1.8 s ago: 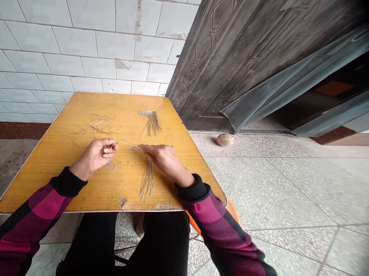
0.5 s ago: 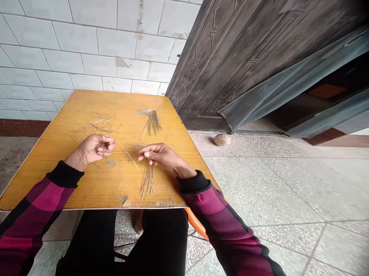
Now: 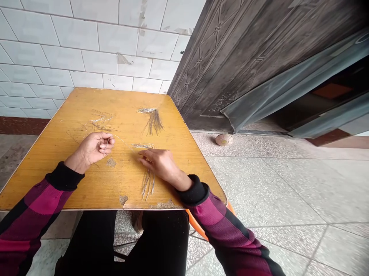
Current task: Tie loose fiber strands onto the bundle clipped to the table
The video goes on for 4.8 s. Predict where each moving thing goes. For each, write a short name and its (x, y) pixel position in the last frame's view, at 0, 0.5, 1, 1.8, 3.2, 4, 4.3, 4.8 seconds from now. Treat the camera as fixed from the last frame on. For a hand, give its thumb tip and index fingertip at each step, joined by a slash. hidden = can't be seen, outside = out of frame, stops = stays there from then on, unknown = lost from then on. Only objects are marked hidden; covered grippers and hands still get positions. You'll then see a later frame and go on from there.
small tied bundle of fiber strands: (149, 173) (149, 173) (149, 173) (149, 173) (149, 173) (149, 173) (149, 173) (145, 164)
thin pale fiber strand: (127, 145) (128, 144) (131, 148) (140, 178) (145, 171) hidden hidden hidden
left hand: (110, 137)/(108, 138) (112, 139)/(109, 139) (117, 143)/(112, 145) (128, 152)/(127, 157) (121, 146)/(124, 147) (115, 141)/(116, 143) (114, 140)/(115, 142) (116, 142)/(117, 145)
right hand: (140, 159)/(138, 155) (145, 154)/(145, 157) (143, 158)/(140, 157) (136, 157)/(135, 153) (147, 147)/(151, 153) (152, 155)/(158, 155) (148, 148)/(155, 144) (148, 148)/(147, 143)

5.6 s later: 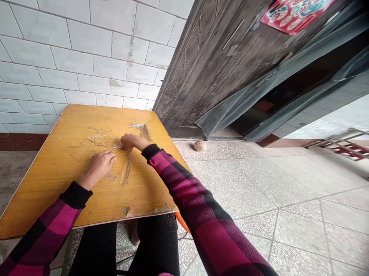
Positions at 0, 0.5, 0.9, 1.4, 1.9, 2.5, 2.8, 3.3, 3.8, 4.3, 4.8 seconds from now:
small tied bundle of fiber strands: (127, 161) (132, 141) (139, 135) (142, 134) hidden hidden hidden hidden hidden hidden hidden
thin pale fiber strand: hidden hidden hidden hidden hidden (99, 138) (105, 140) (112, 147) (115, 145) stops
left hand: (114, 157)/(115, 160) (114, 157)/(114, 163) (115, 159)/(115, 165) (113, 159)/(113, 164) (108, 152)/(104, 147) (103, 155)/(102, 151) (106, 151)/(107, 144) (105, 150)/(106, 144) (109, 152)/(109, 148) (113, 153)/(119, 143) (118, 155)/(119, 142)
right hand: (129, 149)/(128, 148) (135, 135)/(134, 134) (140, 130)/(138, 127) (140, 125)/(139, 124) (110, 139)/(109, 139) (111, 137)/(109, 138) (110, 139)/(109, 136) (121, 150)/(120, 147) (120, 151)/(119, 148) (119, 150)/(117, 149) (119, 151)/(114, 148)

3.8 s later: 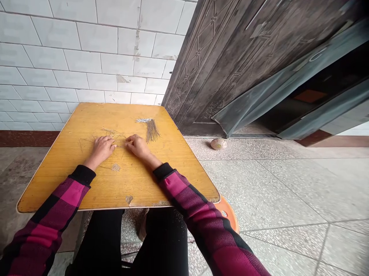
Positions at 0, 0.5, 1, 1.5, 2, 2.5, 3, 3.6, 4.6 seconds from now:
thin pale fiber strand: (121, 139) (121, 139) (121, 139) (121, 140) (122, 155) (125, 155) (122, 142) stops
left hand: (115, 145)/(116, 142) (118, 146)/(124, 136) (123, 148)/(124, 135) (112, 146)/(116, 148) (123, 146)/(122, 154) (123, 149)/(121, 154) (117, 139)/(117, 144) (117, 141)/(116, 144) (112, 138)/(112, 141)
right hand: (126, 145)/(125, 142) (125, 143)/(123, 143) (123, 142)/(119, 140) (131, 137)/(128, 137) (123, 160)/(123, 165) (125, 157)/(128, 161) (124, 147)/(122, 143) (130, 140)/(126, 140) (144, 130)/(142, 127)

